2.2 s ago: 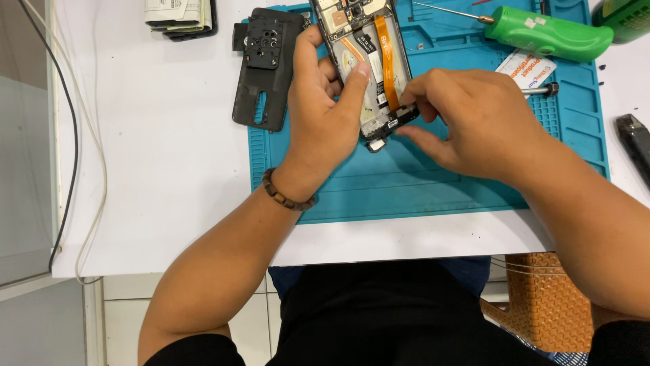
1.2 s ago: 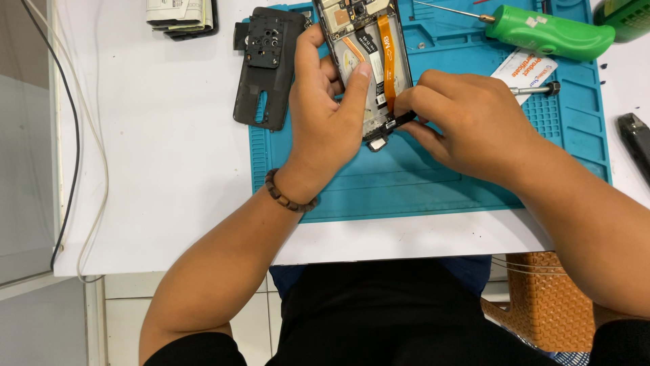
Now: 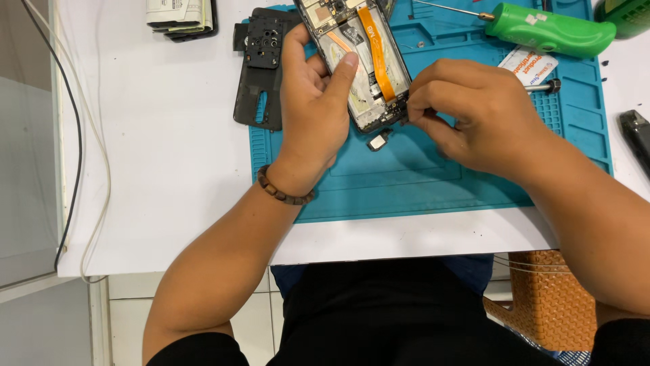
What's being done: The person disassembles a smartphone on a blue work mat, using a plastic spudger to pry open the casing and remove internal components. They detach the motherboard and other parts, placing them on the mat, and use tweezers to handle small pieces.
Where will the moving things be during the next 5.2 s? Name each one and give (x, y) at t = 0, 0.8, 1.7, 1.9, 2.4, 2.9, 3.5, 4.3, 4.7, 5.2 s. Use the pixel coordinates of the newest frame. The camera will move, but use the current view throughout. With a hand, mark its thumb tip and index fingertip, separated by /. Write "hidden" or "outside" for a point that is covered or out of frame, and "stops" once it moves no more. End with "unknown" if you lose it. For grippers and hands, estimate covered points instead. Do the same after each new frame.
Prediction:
opened smartphone: (355, 49) (338, 40) (338, 41) (346, 44) (349, 45) (344, 43) (352, 53) (349, 49) (249, 12) (198, 24)
small black plastic cover: (403, 110) (441, 56) (403, 148) stops
orange flex cable: (377, 53) (377, 53) (377, 53) (377, 53) (377, 53) (377, 53) (377, 53) (374, 87) (440, 12) (312, 74)
left hand: (350, 56)/(325, 25) (333, 45)/(308, 16) (335, 51)/(301, 14) (346, 57)/(310, 17) (350, 59)/(316, 15) (344, 55)/(309, 15) (363, 76)/(323, 36) (356, 69)/(318, 31) (246, 14)/outside outside
right hand: (415, 106)/(415, 116) (444, 66)/(457, 49) (423, 97)/(419, 72) (420, 96)/(422, 79) (420, 91)/(422, 84) (410, 111)/(418, 67) (409, 93)/(420, 83) (420, 92)/(430, 92) (459, 47)/(465, 37) (361, 65)/(361, 60)

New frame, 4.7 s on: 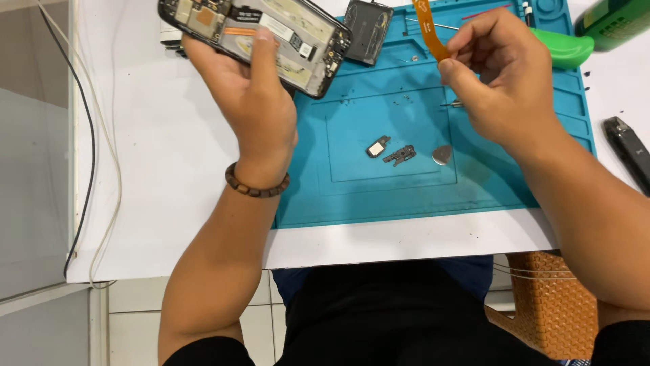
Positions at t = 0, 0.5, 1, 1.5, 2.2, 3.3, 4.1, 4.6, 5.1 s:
opened smartphone: (259, 30) (214, 41) (241, 39) (346, 60) (362, 49) (372, 80) (386, 100) (391, 99) (407, 108)
orange flex cable: (429, 28) (314, 85) (299, 88) (286, 91) stops
left hand: (256, 32)/(208, 1) (186, 19)/outside (217, 29)/outside (344, 59)/(326, 19) (345, 65)/(306, 6) (366, 74)/(340, 26) (386, 93)/(365, 32) (388, 100)/(371, 39) (409, 124)/(397, 74)
right hand: (449, 60)/(454, 51) (360, 77)/(359, 72) (331, 17)/(319, 19) (390, 105)/(385, 67) (418, 94)/(420, 34) (427, 78)/(429, 47) (459, 55)/(482, 9) (451, 70)/(473, 14) (424, 89)/(468, 26)

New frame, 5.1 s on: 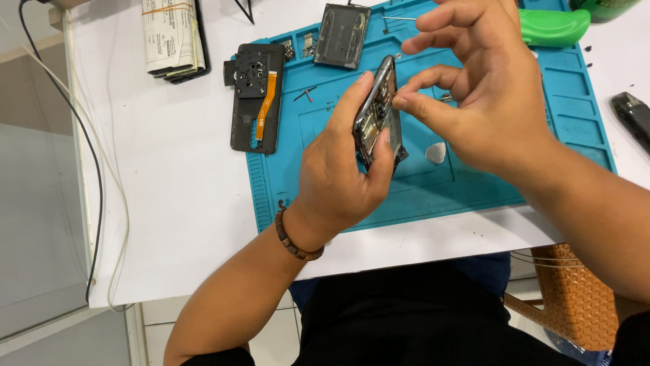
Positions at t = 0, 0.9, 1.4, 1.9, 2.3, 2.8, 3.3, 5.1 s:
opened smartphone: (379, 117) (369, 115) (388, 111) (394, 112) (354, 110) (355, 127) (350, 112) (343, 125)
green-handled rotary tool: (548, 27) (548, 27) (548, 27) (548, 27) (548, 27) (548, 27) (548, 27) (592, 34)
left hand: (385, 133)/(363, 85) (372, 132)/(346, 89) (375, 127)/(369, 92) (377, 132)/(380, 102) (346, 107)/(344, 76) (342, 104)/(352, 83) (331, 90)/(338, 81) (325, 93)/(336, 82)
right hand: (395, 95)/(428, 26) (409, 96)/(406, 47) (390, 103)/(380, 87) (400, 93)/(381, 81) (383, 120)/(391, 93) (380, 148)/(375, 99) (386, 127)/(373, 79) outside

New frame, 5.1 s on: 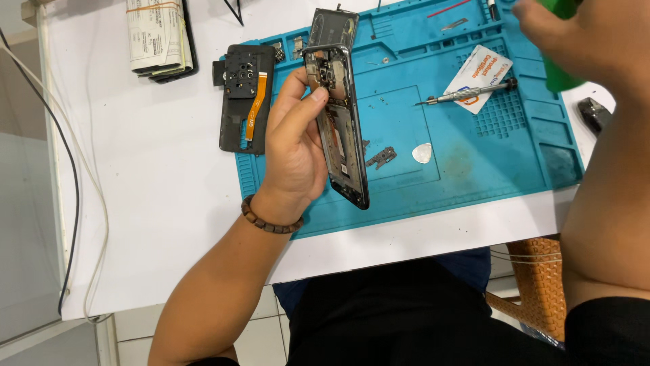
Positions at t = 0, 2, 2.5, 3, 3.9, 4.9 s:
opened smartphone: (337, 124) (361, 128) (354, 129) stops
left hand: (320, 92)/(330, 82) (347, 99)/(362, 80) (339, 97)/(347, 78) (342, 102)/(351, 87) (338, 103)/(349, 82) (342, 105)/(348, 93)

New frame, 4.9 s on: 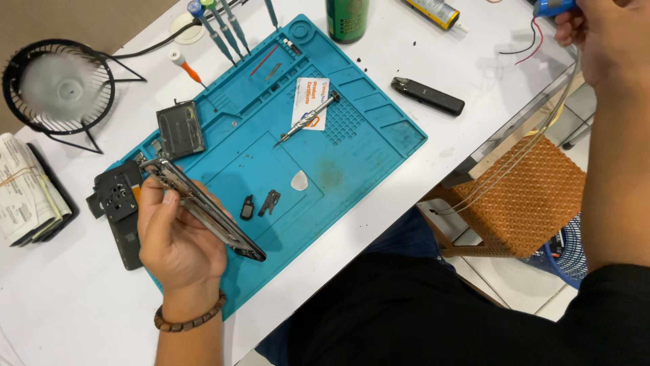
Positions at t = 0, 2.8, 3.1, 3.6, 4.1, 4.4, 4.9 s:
opened smartphone: (204, 208) (188, 209) (199, 208) (203, 208) (204, 208) (201, 202) (190, 187)
blue battery with wires: (554, 6) hidden outside outside outside outside hidden
left hand: (172, 197)/(179, 181) (153, 190)/(166, 170) (165, 194)/(179, 169) (169, 194)/(180, 171) (169, 192)/(182, 174) (169, 190)/(176, 173) (159, 181)/(157, 167)
right hand: outside/(581, 5) outside outside outside outside (257, 71)/(272, 67) (206, 137)/(192, 127)

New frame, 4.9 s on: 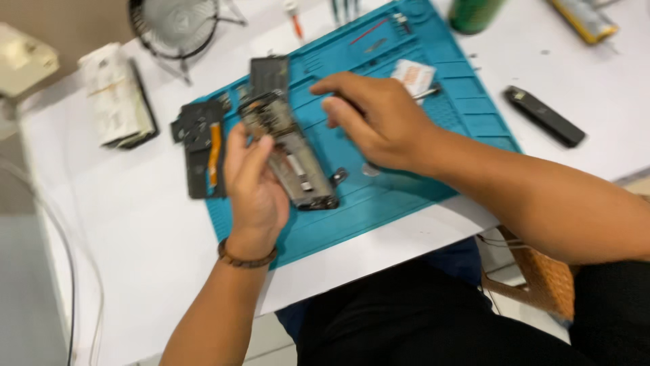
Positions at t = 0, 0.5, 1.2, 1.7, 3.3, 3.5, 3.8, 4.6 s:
opened smartphone: (289, 153) (283, 148) (288, 144) (283, 147) (288, 172) (291, 169) (295, 172) (296, 171)
small white-capped hand tool: (401, 22) (401, 22) (401, 22) (401, 22) hidden (391, 37) (364, 140) (364, 139)
left hand: (265, 138)/(265, 123) (261, 142)/(257, 121) (284, 146)/(261, 122) (273, 145)/(255, 122) (272, 150)/(272, 127) (281, 154)/(276, 122) (290, 160)/(283, 130) (293, 159)/(281, 130)
right hand: (328, 108)/(312, 93) (314, 155)/(300, 120) (318, 145)/(306, 109) (333, 127)/(324, 117) unknown

